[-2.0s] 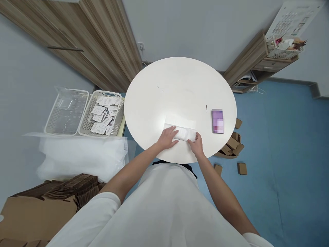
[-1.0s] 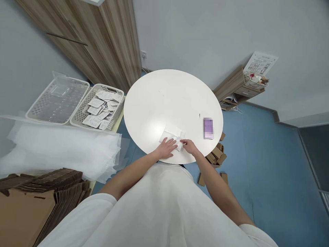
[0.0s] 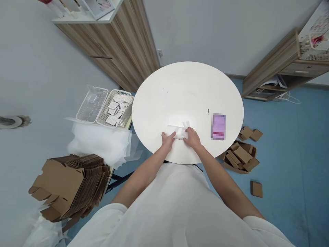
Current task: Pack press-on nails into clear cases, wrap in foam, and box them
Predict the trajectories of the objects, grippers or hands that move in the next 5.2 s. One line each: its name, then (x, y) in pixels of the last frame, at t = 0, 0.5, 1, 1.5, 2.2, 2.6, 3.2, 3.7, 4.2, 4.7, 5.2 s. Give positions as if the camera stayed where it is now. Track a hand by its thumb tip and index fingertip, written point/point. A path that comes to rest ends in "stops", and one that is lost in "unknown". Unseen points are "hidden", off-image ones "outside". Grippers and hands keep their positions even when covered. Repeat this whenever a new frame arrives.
white foam-wrapped nail case: (178, 131) (181, 127) (179, 128) (179, 130) (178, 129) (179, 129) (172, 125) (144, 111) (141, 109) stops
left hand: (173, 133)/(163, 129) (181, 138)/(182, 134) (181, 141)/(181, 134) (181, 145)/(181, 132) (176, 131)/(172, 128) (173, 131)/(170, 133) (167, 127)/(166, 125) (138, 116)/(139, 112) (135, 115)/(137, 110) (136, 117)/(135, 111) (132, 140)/(135, 138)
right hand: (185, 139)/(185, 132) (184, 140)/(182, 132) (183, 134)/(184, 130) (184, 142)/(178, 132) (181, 128)/(184, 127) (189, 130)/(190, 127) (176, 127)/(178, 124) (147, 117)/(148, 113) (145, 114)/(146, 110) (146, 115)/(149, 110) (148, 128)/(149, 127)

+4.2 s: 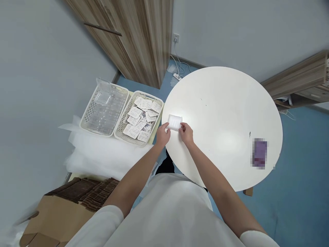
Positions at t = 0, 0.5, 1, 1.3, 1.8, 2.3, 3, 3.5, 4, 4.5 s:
brown cardboard mailer box: (59, 222) (59, 222) (59, 222) (59, 222) (59, 222) (77, 220) (77, 221) (79, 221) (74, 229) (69, 236)
left hand: (168, 130)/(169, 123) (172, 135)/(170, 127) (176, 170)/(176, 164) (162, 196)/(160, 184) outside/(93, 242) outside outside outside outside/(96, 246) outside
right hand: (181, 130)/(180, 124) (187, 134)/(187, 127) (201, 159)/(197, 154) (179, 176)/(175, 171) (128, 219)/(119, 213) (102, 213)/(94, 208) (99, 209)/(95, 205) (88, 216)/(88, 208) outside/(101, 244) (82, 244)/(96, 219)

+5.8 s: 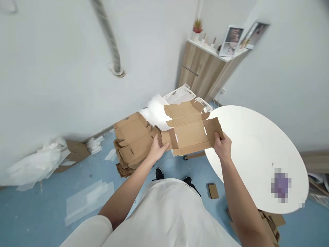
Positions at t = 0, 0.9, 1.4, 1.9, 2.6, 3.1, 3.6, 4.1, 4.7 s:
brown cardboard mailer box: hidden (258, 161) (248, 158) (247, 158) (247, 157) (243, 158) (235, 157) stops

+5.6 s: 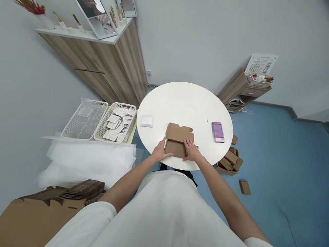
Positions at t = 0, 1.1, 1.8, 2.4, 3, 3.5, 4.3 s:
brown cardboard mailer box: (178, 143) (184, 143) (186, 143) (195, 135) stops
left hand: (172, 155)/(168, 140) (179, 160)/(177, 140) (181, 157)/(175, 145) (188, 149)/(186, 139) (186, 151)/(179, 141) (160, 140)/(154, 134) (144, 124)/(144, 122)
right hand: (183, 162)/(184, 140) (193, 151)/(195, 148) (195, 151)/(197, 149) (203, 147)/(202, 143) (205, 148)/(208, 141) (182, 141)/(182, 136) (152, 122)/(154, 122)

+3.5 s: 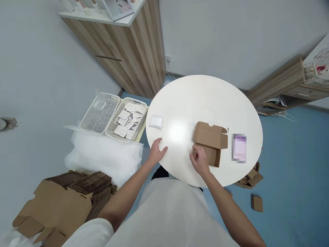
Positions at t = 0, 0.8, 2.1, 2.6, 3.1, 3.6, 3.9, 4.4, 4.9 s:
white foam-wrapped nail case: (156, 121) (157, 121) (210, 154) (209, 153) (210, 153) (210, 153) (210, 153) (210, 153) hidden
brown cardboard mailer box: (210, 145) (210, 145) (210, 145) (210, 145) (210, 145) (210, 141) (210, 142) (207, 148) (205, 155)
left hand: (167, 146)/(162, 137) (153, 124)/(154, 121) (201, 158)/(202, 149) (198, 162)/(203, 154) (194, 135)/(190, 134) (193, 132)/(199, 133) (193, 134)/(198, 135) (189, 135)/(195, 137) (199, 151)/(197, 147)
right hand: (192, 154)/(192, 147) (162, 123)/(165, 122) (214, 159)/(212, 156) (208, 160)/(207, 156) (235, 144)/(228, 143) (236, 138)/(221, 135) (234, 142)/(221, 139) (236, 147)/(222, 144) (225, 156)/(218, 152)

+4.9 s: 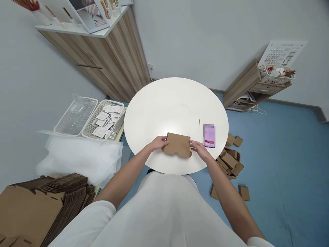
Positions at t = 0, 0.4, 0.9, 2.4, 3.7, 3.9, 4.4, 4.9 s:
left hand: (170, 141)/(170, 139) (168, 144)/(164, 139) (166, 156)/(166, 143) (172, 142)/(172, 138) (171, 142)/(169, 138) (171, 144)/(170, 139) (167, 147)/(168, 139) (166, 151)/(164, 143)
right hand: (192, 142)/(188, 141) (188, 147)/(190, 142) (185, 160)/(189, 148) (196, 140)/(194, 147) (194, 143)/(192, 138) (194, 145)/(192, 139) (189, 151)/(189, 143) (183, 156)/(188, 146)

